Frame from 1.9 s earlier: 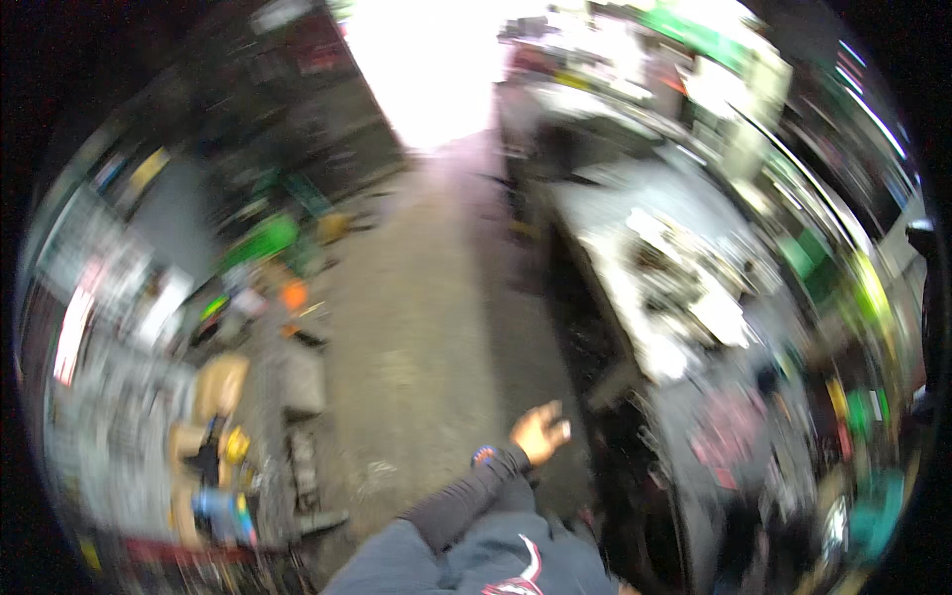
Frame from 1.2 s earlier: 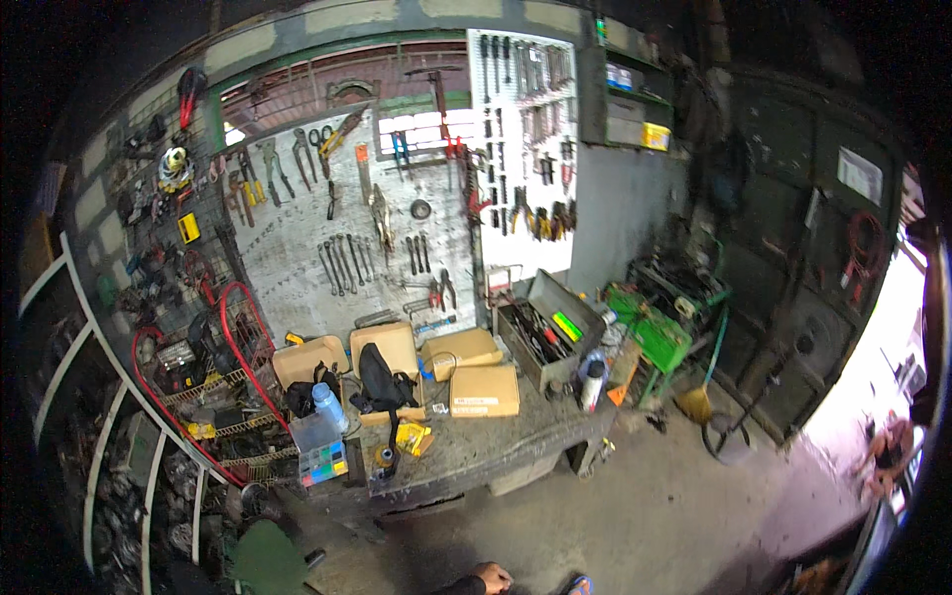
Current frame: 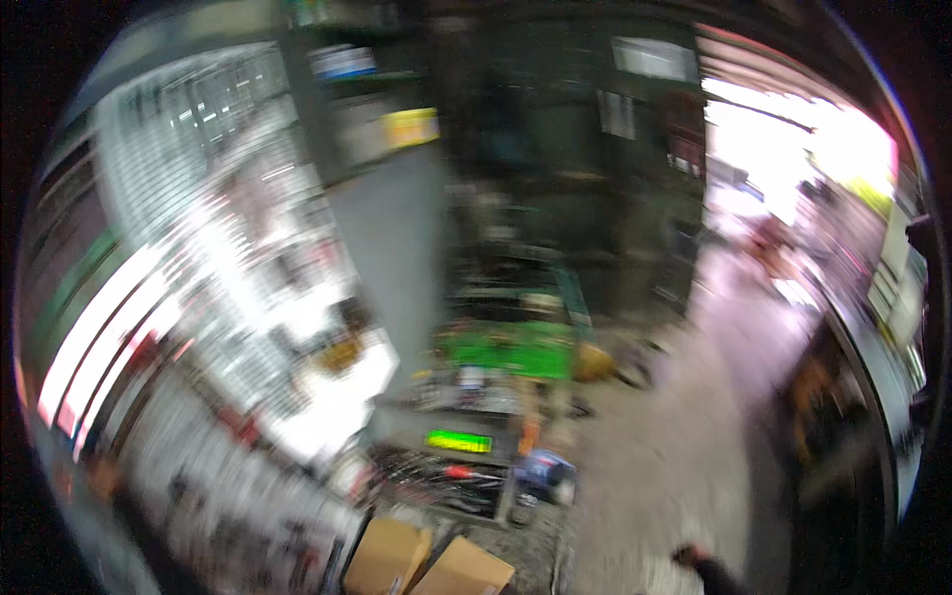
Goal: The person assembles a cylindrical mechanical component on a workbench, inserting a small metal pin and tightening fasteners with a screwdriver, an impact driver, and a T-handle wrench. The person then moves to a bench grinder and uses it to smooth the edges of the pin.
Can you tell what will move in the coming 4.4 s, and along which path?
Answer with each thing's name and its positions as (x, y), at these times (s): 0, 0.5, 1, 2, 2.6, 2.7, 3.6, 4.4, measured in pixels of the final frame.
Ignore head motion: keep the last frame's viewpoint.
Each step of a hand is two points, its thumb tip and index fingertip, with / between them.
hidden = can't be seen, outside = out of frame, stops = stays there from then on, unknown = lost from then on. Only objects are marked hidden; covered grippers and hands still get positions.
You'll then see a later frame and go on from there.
left hand: (137, 431)/(122, 431) (585, 564)/(578, 553) (572, 574)/(572, 568) unknown
right hand: (667, 555)/(670, 555) outside (662, 591)/(663, 587) unknown

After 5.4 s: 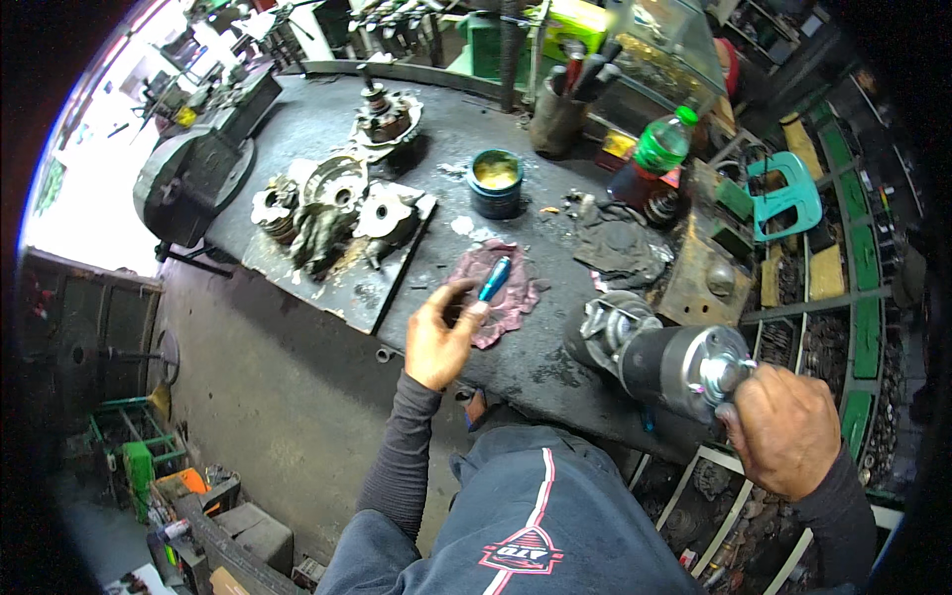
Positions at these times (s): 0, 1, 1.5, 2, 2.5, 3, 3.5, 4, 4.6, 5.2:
blue-handled screwdriver: (488, 289) (512, 299) (474, 272) (465, 262) (467, 300) stops
pink rag: (497, 292) (512, 286) (512, 291) (449, 247) (447, 260) stops
cylindrical starter motor: (669, 364) (675, 373) (674, 366) (676, 363) (679, 363) (699, 372) (699, 372) (699, 372) (679, 368) (680, 370)
long dark bolt: hidden hidden hidden (515, 320) (524, 302) (738, 312) (776, 306) (737, 331) (721, 336) hidden
left hand: (481, 312)/(472, 286) (506, 315)/(491, 293) (492, 293)/(461, 279) (456, 280)/(444, 258) (526, 307)/(510, 298) (745, 291)/(734, 287) (724, 320)/(730, 300) (685, 310)/(707, 272) (651, 345)/(665, 282) (687, 430)/(708, 310)
right hand: (730, 426)/(749, 414) (727, 431)/(754, 421) (725, 426)/(745, 414) (722, 426)/(738, 417) (707, 418)/(732, 407) (776, 291)/(780, 210) (837, 274)/(840, 240) (777, 358)/(786, 295) (747, 357)/(750, 323) (721, 349)/(737, 342)

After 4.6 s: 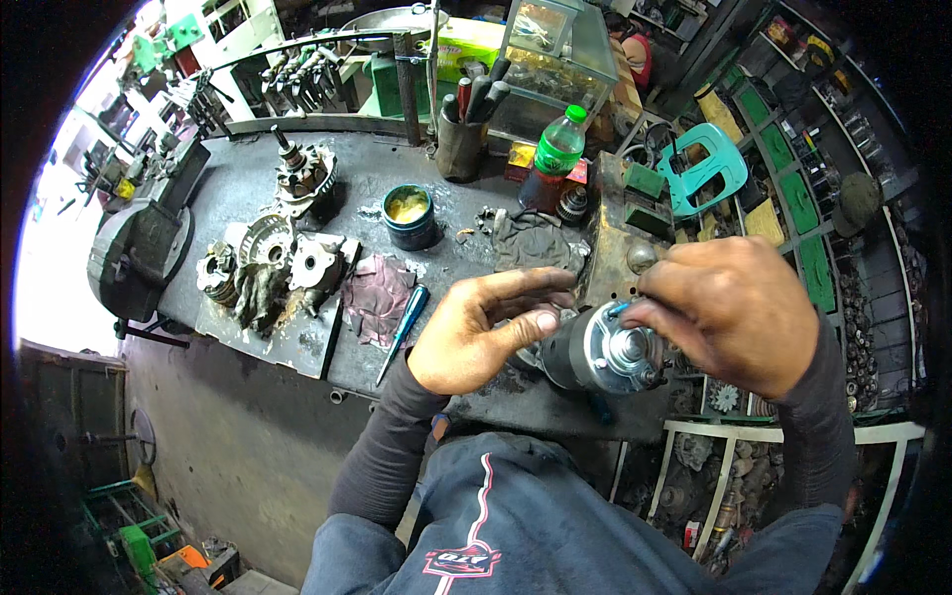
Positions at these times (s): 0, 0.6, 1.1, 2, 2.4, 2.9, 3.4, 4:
cylindrical starter motor: (595, 350) (606, 352) (614, 357) (616, 356) (607, 359) (616, 350) (622, 359) (536, 281)
left hand: (558, 334)/(565, 273) (622, 406)/(614, 289) (625, 403)/(617, 288) (622, 406)/(615, 290) (610, 402)/(608, 290) (622, 402)/(612, 287) (615, 412)/(609, 290) (426, 455)/(421, 448)
right hand: (652, 323)/(645, 290) (627, 322)/(643, 311) (627, 323)/(642, 304) (646, 339)/(642, 308) (617, 330)/(633, 309) (641, 332)/(640, 306) (656, 325)/(672, 290) (490, 569)/(484, 573)

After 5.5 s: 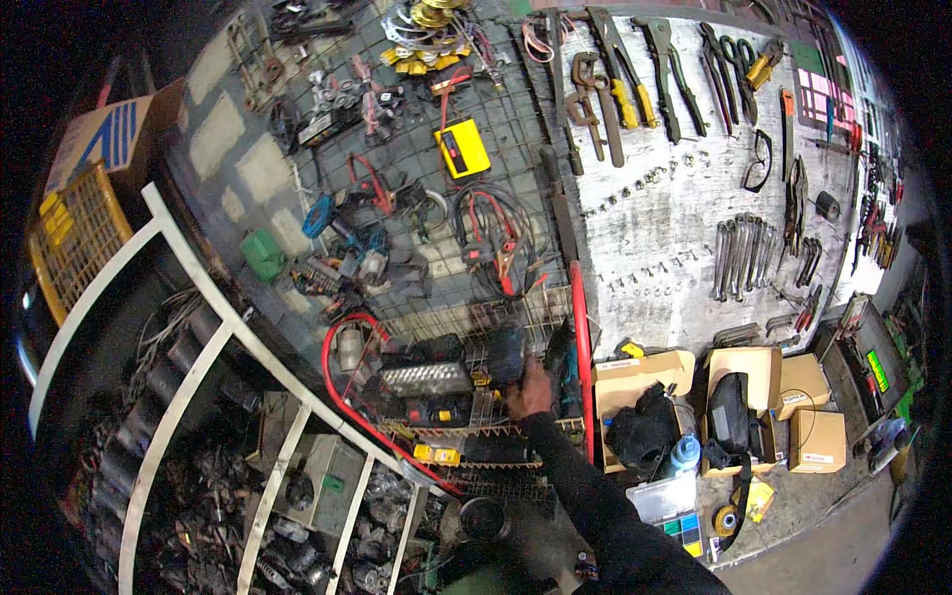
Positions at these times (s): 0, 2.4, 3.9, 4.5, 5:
left hand: outside/(474, 594) (822, 356)/(817, 351) (887, 412)/(885, 419) unknown

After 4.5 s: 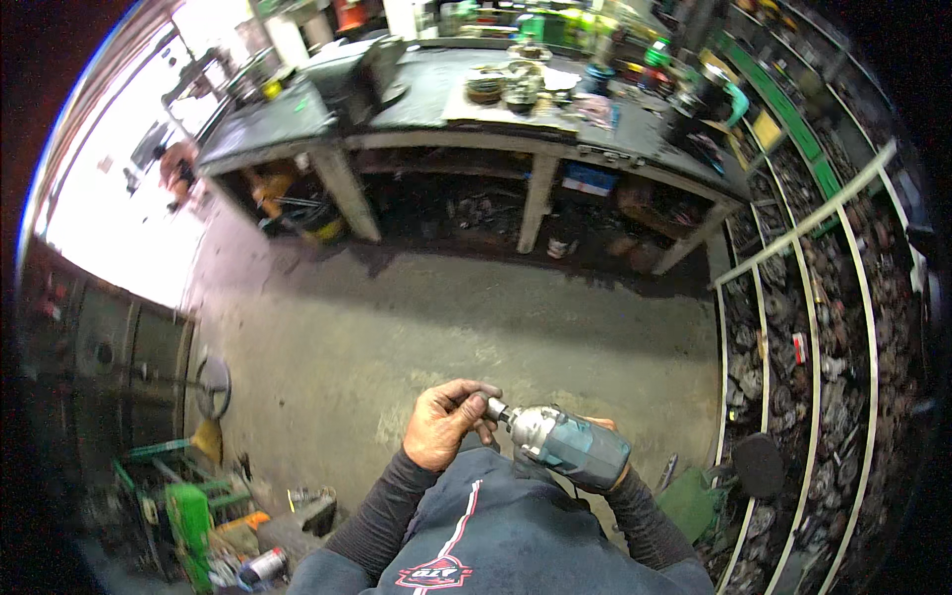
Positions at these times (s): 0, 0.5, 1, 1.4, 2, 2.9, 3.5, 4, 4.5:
cylindrical starter motor: (696, 104) (696, 104) (696, 104) (707, 122) (718, 127) stops
cordless impact driver: (573, 445) (720, 279) (773, 89) (753, 66) (764, 85) (774, 78) (749, 65) stops
small steel socket: (495, 408) (686, 231) (741, 82) (738, 88) (734, 94) (743, 95) (718, 80) stops
left hand: (478, 398)/(491, 396) (697, 213)/(696, 227) (724, 90)/(742, 78) (723, 93)/(727, 75) (729, 100)/(714, 62) (729, 97)/(719, 64) (732, 96)/(714, 74) stops
right hand: (544, 462)/(542, 429) (696, 283)/(702, 262) (776, 111)/(766, 86) (766, 85)/(741, 62) (777, 103)/(759, 85) (782, 97)/(770, 85) (761, 84)/(748, 70) stops

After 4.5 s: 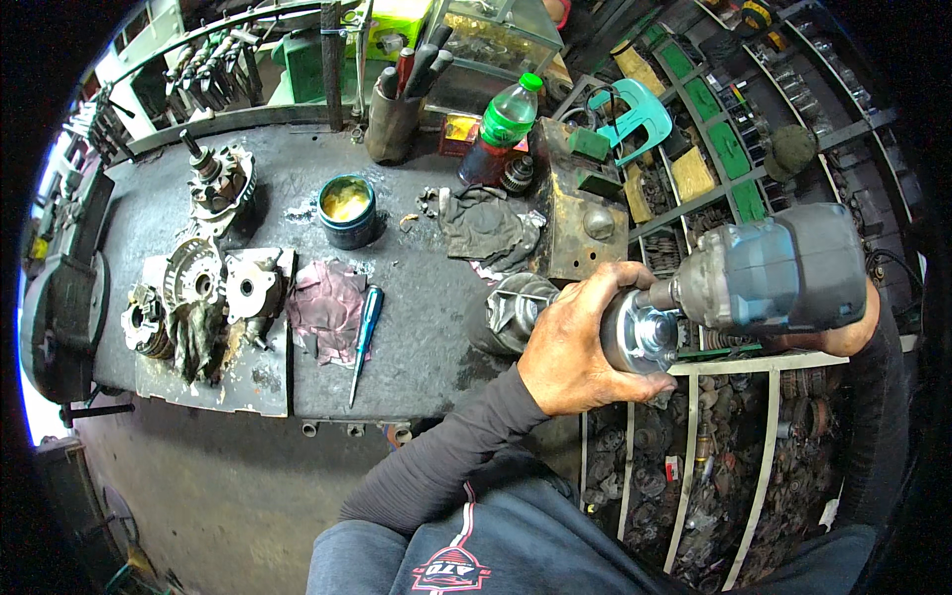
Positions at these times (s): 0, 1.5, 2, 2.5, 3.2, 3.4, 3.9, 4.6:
cylindrical starter motor: (610, 327) (628, 326) (623, 325) (625, 325) (628, 333) (628, 337) (617, 343) (627, 335)
cordless impact driver: (771, 272) (794, 272) (796, 271) (801, 271) (839, 263) (830, 272) (802, 293) (817, 290)
small steel socket: (659, 295) (687, 291) (687, 291) (693, 291) (737, 274) (729, 275) (684, 308) (701, 302)
left hand: (659, 385)/(639, 277) (666, 377)/(651, 280) (667, 378)/(652, 281) (668, 378)/(652, 281) (671, 376)/(654, 292) (651, 323)/(648, 287) (658, 416)/(653, 274) (658, 394)/(654, 272)
right hand: (772, 344)/(753, 277) (791, 338)/(783, 288) (790, 350)/(783, 267) (791, 344)/(786, 270) (803, 345)/(795, 275) (794, 356)/(789, 287) (783, 361)/(779, 293) (792, 359)/(784, 292)

